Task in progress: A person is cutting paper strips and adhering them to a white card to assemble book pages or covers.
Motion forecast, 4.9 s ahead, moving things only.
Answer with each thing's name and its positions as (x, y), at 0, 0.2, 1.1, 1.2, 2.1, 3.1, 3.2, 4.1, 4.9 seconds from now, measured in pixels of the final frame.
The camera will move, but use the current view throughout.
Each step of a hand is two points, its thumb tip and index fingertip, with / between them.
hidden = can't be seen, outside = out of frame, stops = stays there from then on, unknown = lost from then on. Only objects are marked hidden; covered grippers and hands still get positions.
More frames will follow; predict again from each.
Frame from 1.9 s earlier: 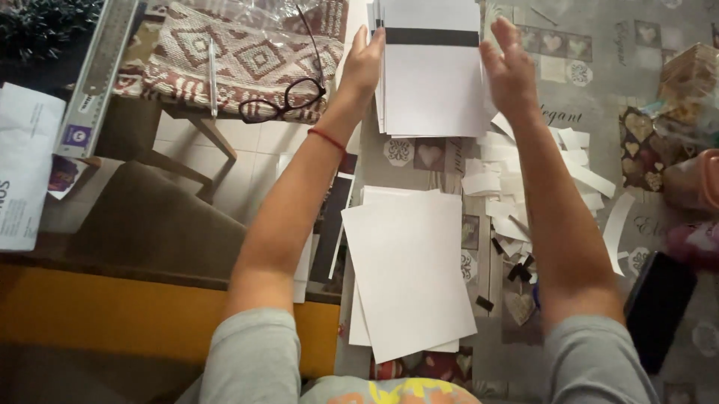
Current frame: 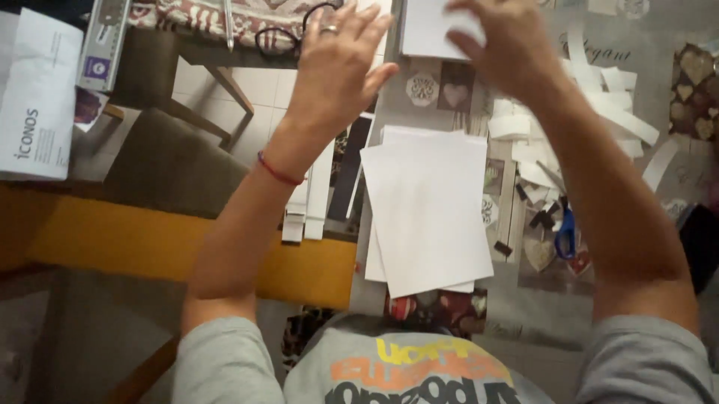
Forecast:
black adhesive strip: (348, 166) (348, 166) (348, 166) (348, 166) (348, 166) (346, 170) (347, 169) (352, 226) (420, 207)
left hand: (396, 71)/(393, 18) (365, 103)/(362, 65) (377, 155)/(384, 131) (379, 167)/(389, 136) (369, 164)/(358, 113) (361, 155)/(357, 113) (360, 154)/(354, 116) (374, 170)/(361, 162) (404, 168)/(411, 143)

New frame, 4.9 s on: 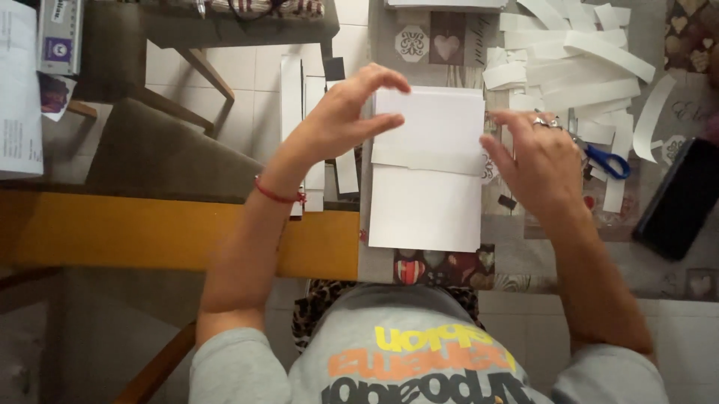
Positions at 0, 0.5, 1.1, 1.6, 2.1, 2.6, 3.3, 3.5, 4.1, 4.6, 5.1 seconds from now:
black adhesive strip: (428, 162) (428, 162) (428, 162) (428, 162) (428, 162) (428, 162) (436, 135) (440, 127) (435, 120) stops
left hand: (402, 121)/(407, 92) (385, 107)/(398, 68) (400, 93)/(416, 56) (375, 76)/(378, 42) (350, 99)/(371, 74) (358, 97)/(371, 79) (399, 164)/(398, 79) (401, 163)/(384, 68) (397, 161)/(383, 74) stops
right hand: (487, 133)/(495, 113) (469, 129)/(489, 76) (402, 243)/(401, 192) (472, 157)/(504, 98) (498, 133)/(518, 91) (499, 131)/(504, 94) (483, 141)/(478, 135) (491, 133)/(485, 125) (488, 119)/(487, 111) (489, 117)/(490, 111) (492, 119)/(493, 106)

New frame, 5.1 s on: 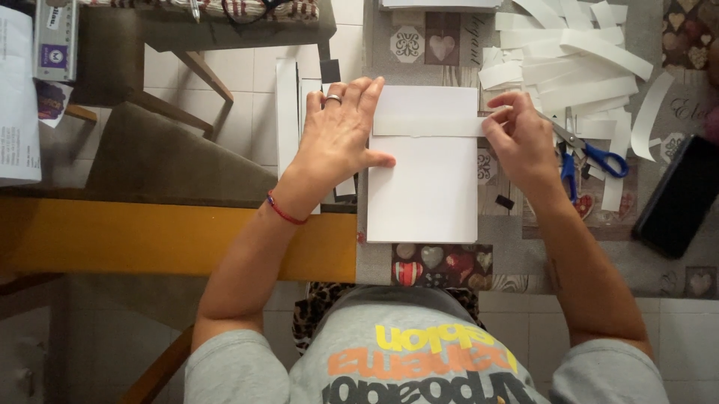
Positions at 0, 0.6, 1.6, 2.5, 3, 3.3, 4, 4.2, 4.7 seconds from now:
black adhesive strip: (428, 127) (441, 130) (535, 120) (555, 122) (550, 123) stops
blue-handled scissors: (577, 147) (577, 147) (574, 179) (574, 184) (567, 181) (561, 184) (565, 185) (565, 184) (602, 171)
left hand: (394, 164)/(378, 81) (412, 163)/(413, 85) (526, 116)/(511, 123) (547, 119)/(532, 120) (544, 121)/(530, 124) stops
right hand: (487, 122)/(488, 109) (491, 126)/(500, 110) (585, 212)/(598, 187) (561, 220)/(543, 192) (549, 216)/(540, 192) (542, 213)/(537, 197) (536, 208)/(539, 201) (536, 206)/(539, 202) (562, 191)/(579, 184)

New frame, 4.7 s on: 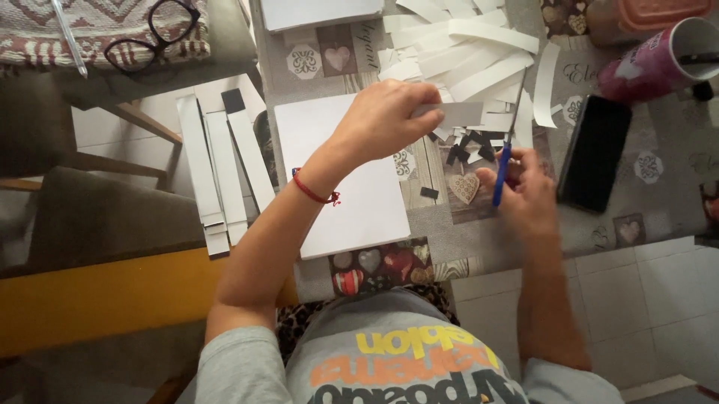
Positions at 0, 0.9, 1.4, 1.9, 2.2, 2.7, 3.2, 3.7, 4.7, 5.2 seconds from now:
black adhesive strip: (434, 114) (350, 138) (313, 126) (301, 121) (303, 118) (310, 120) (309, 118) (309, 117) (311, 121) (317, 128)
blue-handled scissors: (507, 146) (477, 155) stops
left hand: (439, 113)/(433, 116) (343, 136)/(346, 117) (311, 138)/(315, 109) (311, 151)/(308, 106) (328, 166)/(306, 102) (334, 171)/(311, 103) (334, 174)/(311, 102) (340, 183)/(309, 102) (336, 195)/(317, 106) (339, 200)/(321, 107)
right hand: (478, 172)/(495, 162) (384, 127)/(382, 88) (317, 117)/(311, 108) (302, 134)/(303, 126) (308, 132)/(310, 125) (314, 129)/(313, 124) (317, 135)/(313, 127) (319, 136)/(317, 128) (319, 134)/(315, 124) (320, 122)/(317, 111)

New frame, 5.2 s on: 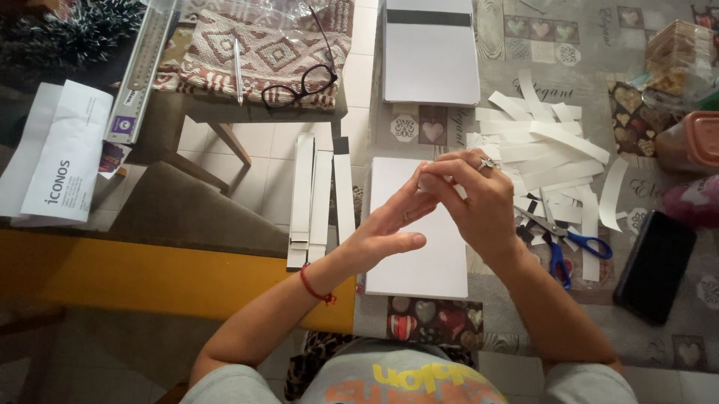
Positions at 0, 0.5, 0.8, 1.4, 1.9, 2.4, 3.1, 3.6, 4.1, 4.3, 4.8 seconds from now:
black adhesive strip: (421, 181) (419, 175) (419, 174) (413, 170) (414, 170) (414, 171) (421, 182) (415, 189) (450, 191) (448, 203) (448, 231)
white backing paper strip: hidden hidden hidden hidden hidden hidden hidden (416, 181) (540, 168) (581, 185) (538, 207)
left hand: (428, 242)/(426, 166) (424, 237)/(423, 161) (427, 241)/(421, 161) (434, 244)/(413, 155) (435, 244)/(413, 155) (434, 244)/(415, 156) (427, 230)/(422, 161) (409, 197)/(415, 172) (403, 205)/(404, 203) (404, 211)/(406, 207) (413, 221)/(428, 216)
right hand: (425, 176)/(425, 168) (421, 184)/(423, 168) (422, 182)/(422, 168) (417, 186)/(415, 177) (419, 190)/(416, 178) (421, 184)/(417, 174) (426, 180)/(430, 183) (422, 186)/(425, 191) (587, 167)/(590, 157) (621, 185)/(623, 183) (513, 204)/(484, 192)

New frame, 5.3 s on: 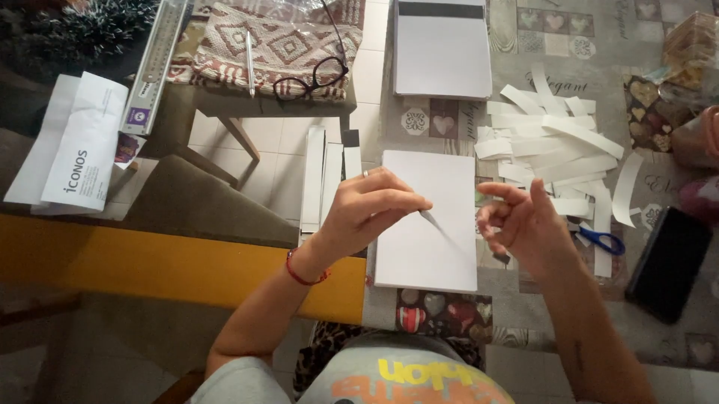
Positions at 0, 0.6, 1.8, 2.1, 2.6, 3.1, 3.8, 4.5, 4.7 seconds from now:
black adhesive strip: (438, 227) (438, 236) (444, 175) (436, 180) (431, 188) stops
left hand: (412, 207)/(428, 205) (409, 200)/(423, 193) (395, 169)/(399, 159) (392, 165)/(392, 170) (391, 173)/(393, 174) (393, 168)/(394, 167) stops
right hand: (538, 184)/(481, 192) (452, 249)/(426, 250) (498, 174)/(486, 164) (486, 179)/(486, 168) (478, 186)/(482, 178) (482, 180)/(484, 177) (476, 183)/(483, 176) stops

